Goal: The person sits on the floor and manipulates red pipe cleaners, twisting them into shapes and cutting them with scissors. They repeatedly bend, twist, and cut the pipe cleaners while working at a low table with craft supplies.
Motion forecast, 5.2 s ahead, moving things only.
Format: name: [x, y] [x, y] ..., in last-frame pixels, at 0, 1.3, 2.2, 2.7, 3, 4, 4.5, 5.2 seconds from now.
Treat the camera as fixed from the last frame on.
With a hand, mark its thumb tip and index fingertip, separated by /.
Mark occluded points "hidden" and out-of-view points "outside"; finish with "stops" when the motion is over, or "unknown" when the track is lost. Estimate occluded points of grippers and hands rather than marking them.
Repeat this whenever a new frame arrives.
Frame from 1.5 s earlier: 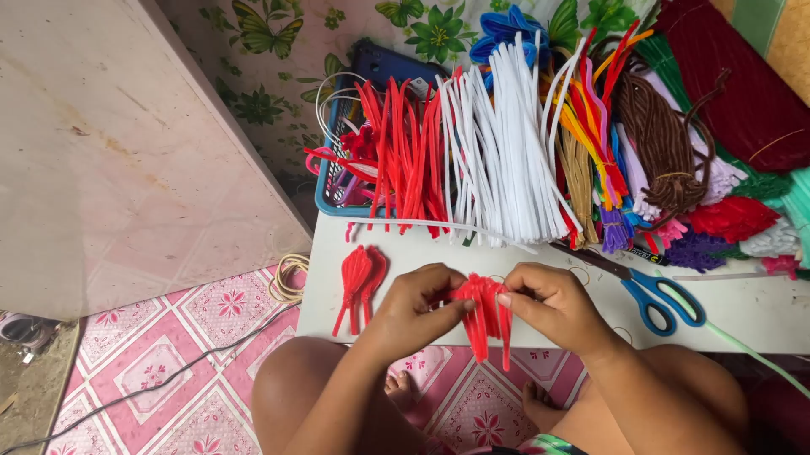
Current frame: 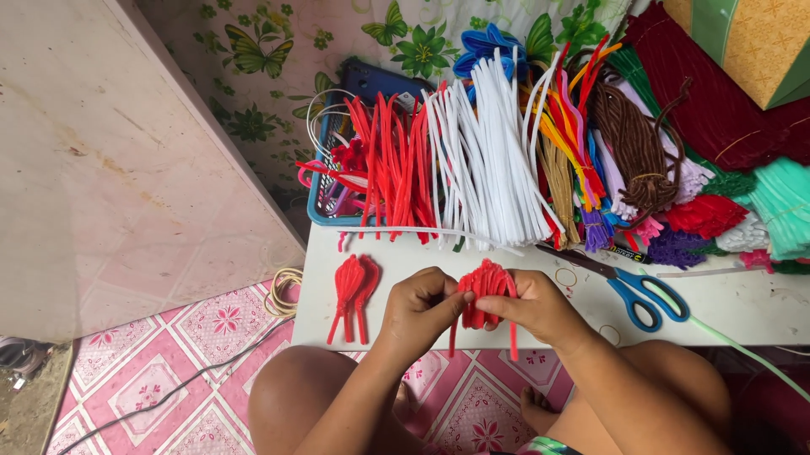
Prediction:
red pipe cleaner petal: [486, 291] [485, 320] [485, 333] [496, 319] [493, 326] [468, 297] [473, 305] [476, 310]
left hand: [467, 295]/[459, 306] [501, 321]/[520, 310] [487, 325]/[488, 326] [508, 327]/[524, 315] [512, 333]/[526, 312] [486, 301]/[511, 303] [463, 315]/[464, 284] [471, 319]/[466, 320]
right hand: [472, 303]/[478, 308] [465, 373]/[466, 392] [468, 376]/[460, 395] [470, 364]/[462, 381] [470, 381]/[474, 396] [463, 346]/[452, 366] [481, 301]/[502, 314] [489, 317]/[488, 301]

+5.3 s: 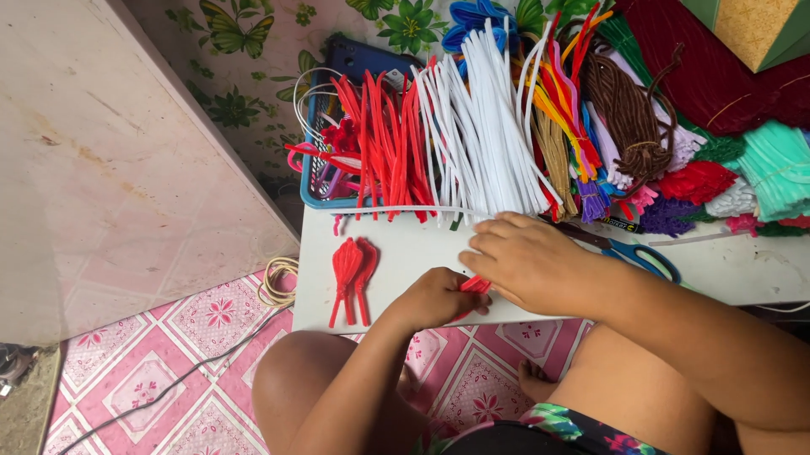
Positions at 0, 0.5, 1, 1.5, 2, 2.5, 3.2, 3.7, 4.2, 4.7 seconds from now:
red pipe cleaner petal: [476, 287] [469, 326] [466, 321] [469, 310] [488, 313] [484, 272] [475, 261] [477, 324] [486, 302] [450, 237]
left hand: [482, 301]/[482, 310] [513, 316]/[506, 326] [486, 297]/[479, 312] [493, 287]/[492, 302] [495, 299]/[482, 318] [481, 281]/[472, 297] [475, 271]/[464, 297] [490, 305]/[460, 321] [472, 317]/[465, 320] [471, 259]/[466, 260]
right hand: [491, 280]/[469, 257] [488, 297]/[490, 292] [484, 286]/[494, 290] [503, 276]/[499, 271] [480, 283]/[487, 281] [503, 284]/[504, 286] [487, 267]/[489, 267] [483, 287]/[494, 290] [493, 305]/[504, 307] [473, 267]/[457, 267]

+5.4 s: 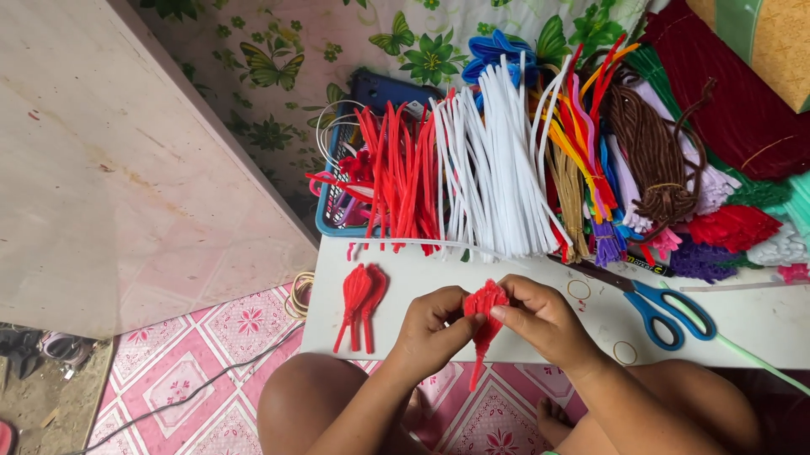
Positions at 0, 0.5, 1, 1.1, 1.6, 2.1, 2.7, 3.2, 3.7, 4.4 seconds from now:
red pipe cleaner petal: [485, 310] [490, 312] [490, 315] [494, 321] [502, 311] [487, 305] [482, 294] [482, 315] [491, 313] [496, 310]
left hand: [480, 315]/[473, 328] [483, 317]/[482, 327] [476, 319]/[475, 331] [480, 325]/[469, 338] [508, 318]/[487, 333] [492, 313]/[483, 324] [463, 299]/[478, 292] [494, 325]/[484, 338] [499, 327]/[492, 335] [502, 332]/[497, 337]
right hand: [495, 306]/[486, 312] [502, 304]/[515, 318] [497, 303]/[494, 305] [504, 291]/[498, 300] [510, 282]/[510, 297] [505, 304]/[518, 318] [502, 317]/[498, 318] [495, 314]/[494, 308] [507, 300]/[501, 307] [489, 308]/[499, 318]

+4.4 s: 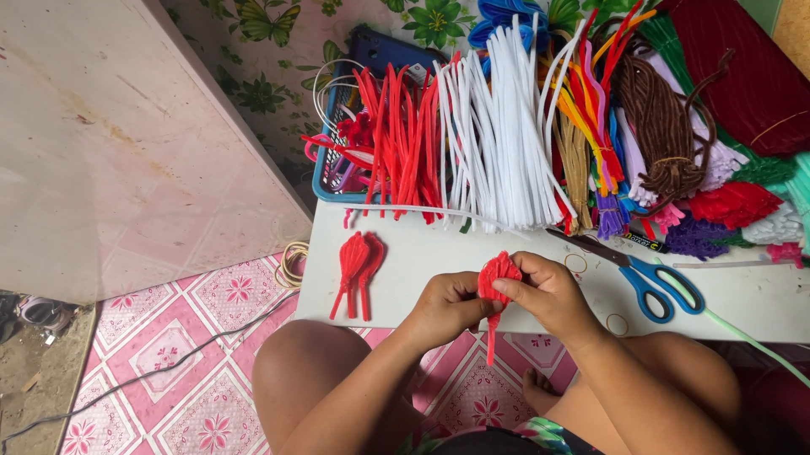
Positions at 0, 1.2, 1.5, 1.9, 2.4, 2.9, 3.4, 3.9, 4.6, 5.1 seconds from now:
red pipe cleaner petal: [497, 282] [488, 293] [480, 276] [471, 275] [381, 257] [363, 253] stops
pair of long red pipe cleaners: hidden hidden hidden hidden hidden hidden hidden hidden [396, 93] outside
left hand: [502, 304]/[497, 309] [474, 285]/[478, 285] [486, 277]/[483, 275] [444, 268]/[451, 265] [378, 274]/[370, 276] [338, 247]/[331, 242] [412, 151]/[420, 147] [431, 103]/[436, 112] [396, 122]/[398, 128] outside
right hand: [490, 280]/[500, 290] [486, 278]/[489, 297] [479, 299]/[481, 319] [475, 297]/[468, 313] [484, 298]/[468, 292] [511, 291]/[496, 286] [568, 254]/[550, 251] [601, 238]/[584, 231] [579, 244]/[571, 234] [578, 243]/[567, 233]

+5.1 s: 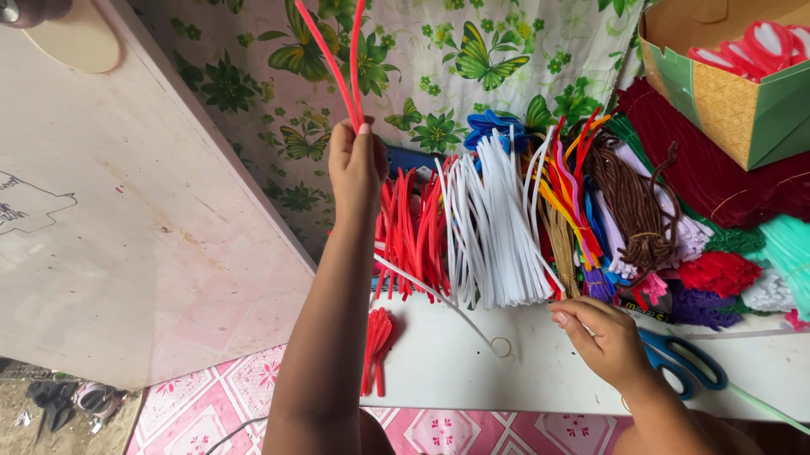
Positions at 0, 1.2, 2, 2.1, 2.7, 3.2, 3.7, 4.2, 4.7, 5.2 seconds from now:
pair of long red pipe cleaners: [356, 114] [536, 355] [422, 320] [409, 313] [429, 312] [471, 337] [487, 359] [517, 343] [549, 291] [510, 237]
single white pipe cleaner: [440, 298] [440, 298] [411, 273] [410, 272] hidden hidden hidden hidden hidden hidden
left hand: [364, 127]/[373, 123] [519, 363]/[513, 376] [425, 330]/[441, 338] [406, 329]/[425, 334] [423, 329]/[438, 341] [464, 352]/[473, 369] [477, 373]/[484, 390] [453, 366]/[461, 380] [425, 341]/[433, 352] [474, 359]/[471, 359]
right hand: [561, 317]/[552, 308] [557, 345]/[557, 340] [457, 313]/[464, 303] [445, 312]/[461, 305] [468, 287]/[460, 275] [486, 322]/[482, 318] [506, 347]/[502, 342] [588, 322]/[588, 318] [675, 252]/[674, 242] [627, 230]/[630, 232]

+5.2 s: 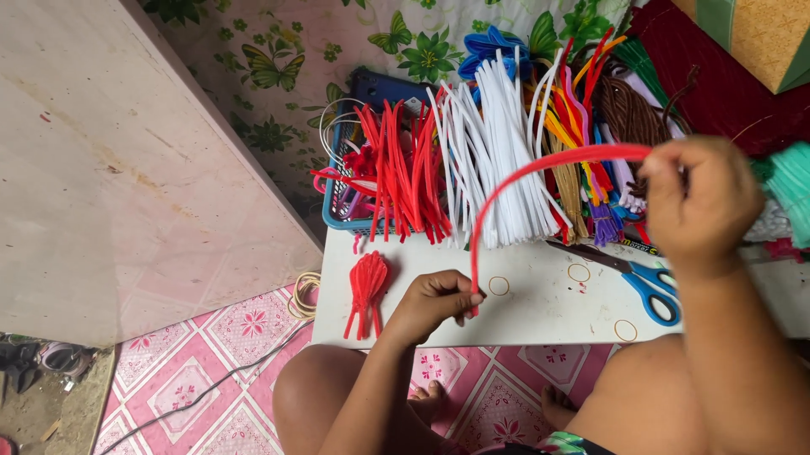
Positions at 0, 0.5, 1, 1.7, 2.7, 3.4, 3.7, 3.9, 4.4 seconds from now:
pair of long red pipe cleaners: [525, 169] [437, 247] [461, 239] [446, 244] [488, 304] [493, 312] [491, 310] [487, 308] [479, 302]
blue-handled scissors: [637, 274] [637, 274] [637, 274] [637, 274] [637, 274] [637, 274] [625, 274] [642, 279] [591, 388]
left hand: [480, 300]/[477, 300] [482, 282]/[481, 281] [491, 292]/[489, 289] [485, 290]/[483, 288] [495, 303]/[481, 310] [497, 312]/[491, 315] [512, 312]/[482, 326] [511, 310]/[482, 324] [505, 304]/[472, 319]
right hand: [660, 157]/[658, 160] [503, 280]/[499, 280] [490, 292]/[488, 301] [488, 296]/[488, 312] [483, 320]/[491, 275] [569, 302]/[569, 285] [643, 301]/[657, 287] [673, 308]/[677, 282] [606, 446]/[606, 420]

